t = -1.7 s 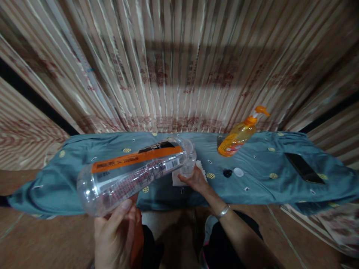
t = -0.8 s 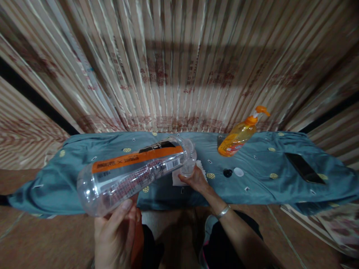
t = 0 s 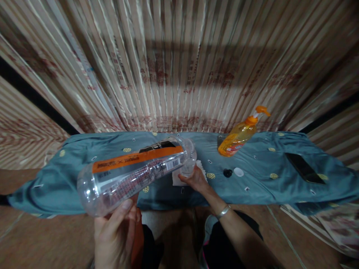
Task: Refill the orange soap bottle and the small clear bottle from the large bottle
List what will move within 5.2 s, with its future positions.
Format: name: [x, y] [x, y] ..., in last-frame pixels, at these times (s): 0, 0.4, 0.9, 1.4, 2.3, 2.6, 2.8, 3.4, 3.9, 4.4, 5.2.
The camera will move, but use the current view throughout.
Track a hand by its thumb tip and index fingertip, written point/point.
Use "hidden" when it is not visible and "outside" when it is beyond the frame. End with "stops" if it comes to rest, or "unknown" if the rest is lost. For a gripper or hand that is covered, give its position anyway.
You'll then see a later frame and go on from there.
right hand: [179, 175]/[184, 163] [179, 175]/[184, 163] [179, 175]/[184, 163] [179, 175]/[184, 163] [179, 175]/[184, 164] [179, 175]/[184, 163] [179, 175]/[184, 163] [179, 175]/[184, 164] [179, 175]/[184, 163] [179, 176]/[183, 164] [179, 173]/[194, 147]

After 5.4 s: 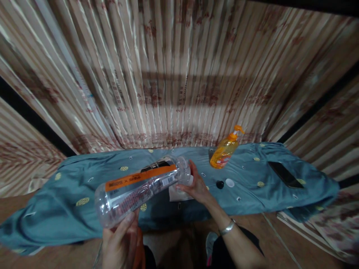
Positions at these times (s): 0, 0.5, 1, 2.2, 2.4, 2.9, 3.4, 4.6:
left hand: [137, 206]/[120, 195] [135, 204]/[121, 197] [135, 203]/[124, 195] [139, 199]/[127, 191] [138, 199]/[127, 191] [136, 200]/[125, 190] [137, 200]/[126, 191] [138, 200]/[128, 195]
right hand: [176, 187]/[189, 160] [177, 185]/[182, 164] [176, 186]/[182, 163] [173, 186]/[181, 165] [175, 185]/[181, 165] [176, 185]/[180, 167] stops

